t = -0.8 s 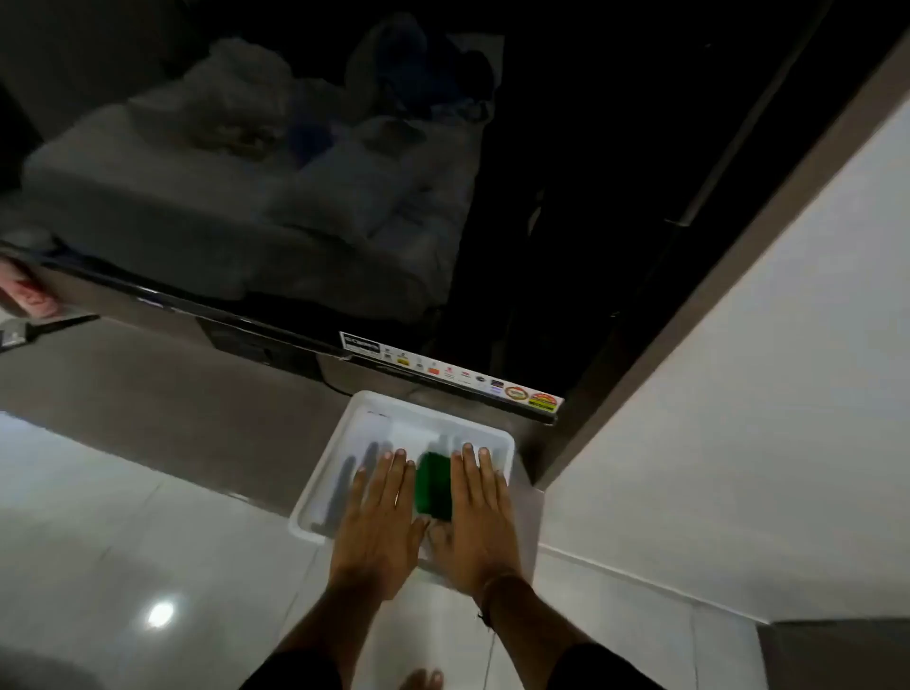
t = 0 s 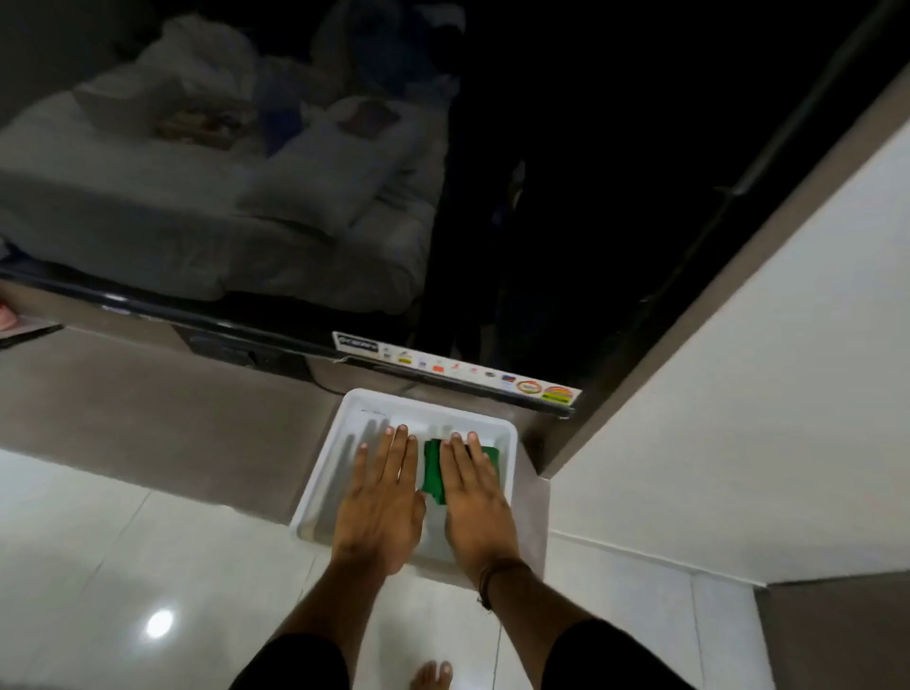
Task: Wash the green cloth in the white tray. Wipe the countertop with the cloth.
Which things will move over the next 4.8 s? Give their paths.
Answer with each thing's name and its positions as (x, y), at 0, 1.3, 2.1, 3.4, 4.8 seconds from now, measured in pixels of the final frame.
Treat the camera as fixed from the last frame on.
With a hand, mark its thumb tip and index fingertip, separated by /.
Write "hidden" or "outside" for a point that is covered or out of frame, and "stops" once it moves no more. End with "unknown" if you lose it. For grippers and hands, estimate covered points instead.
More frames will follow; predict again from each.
green cloth: (455, 469) outside outside outside outside
left hand: (423, 487)/(406, 433) outside outside outside outside
right hand: (449, 500)/(450, 439) outside outside outside outside

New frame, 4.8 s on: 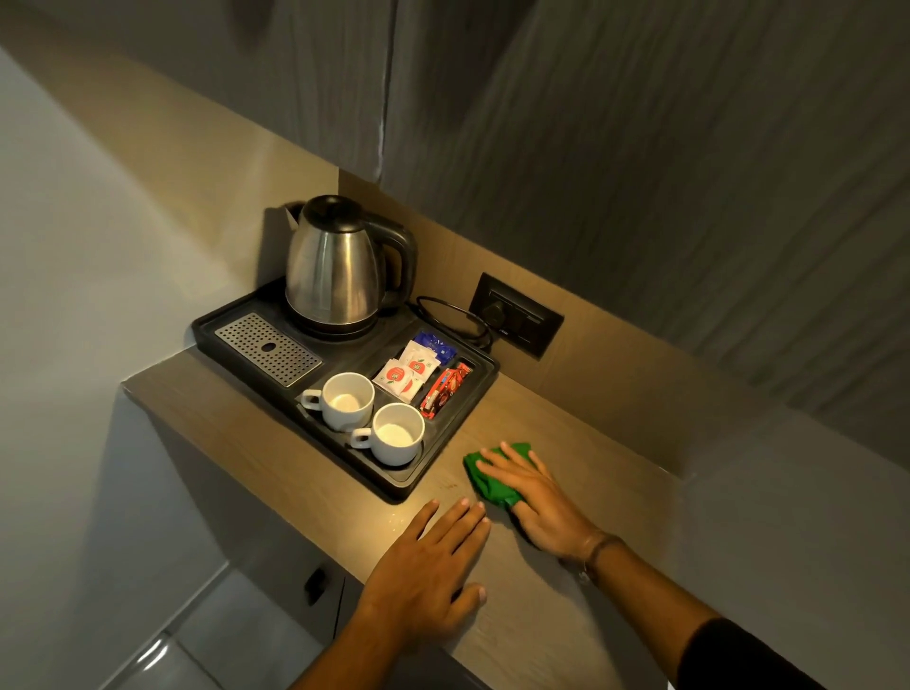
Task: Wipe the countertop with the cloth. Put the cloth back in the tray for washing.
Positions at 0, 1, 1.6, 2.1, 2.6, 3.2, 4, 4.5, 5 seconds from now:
green cloth: (496, 472) (479, 458) (508, 482) (558, 531) (594, 566) (599, 577) outside hidden hidden
left hand: (485, 582)/(488, 515) (488, 580)/(488, 516) (487, 580)/(488, 515) (488, 583)/(488, 514) (485, 582)/(485, 515) (484, 585)/(479, 513) outside unknown
right hand: (520, 504)/(482, 460) (511, 475)/(462, 456) (545, 517)/(492, 470) (591, 574)/(556, 499) (604, 614)/(593, 534) (594, 613)/(594, 539) outside unknown

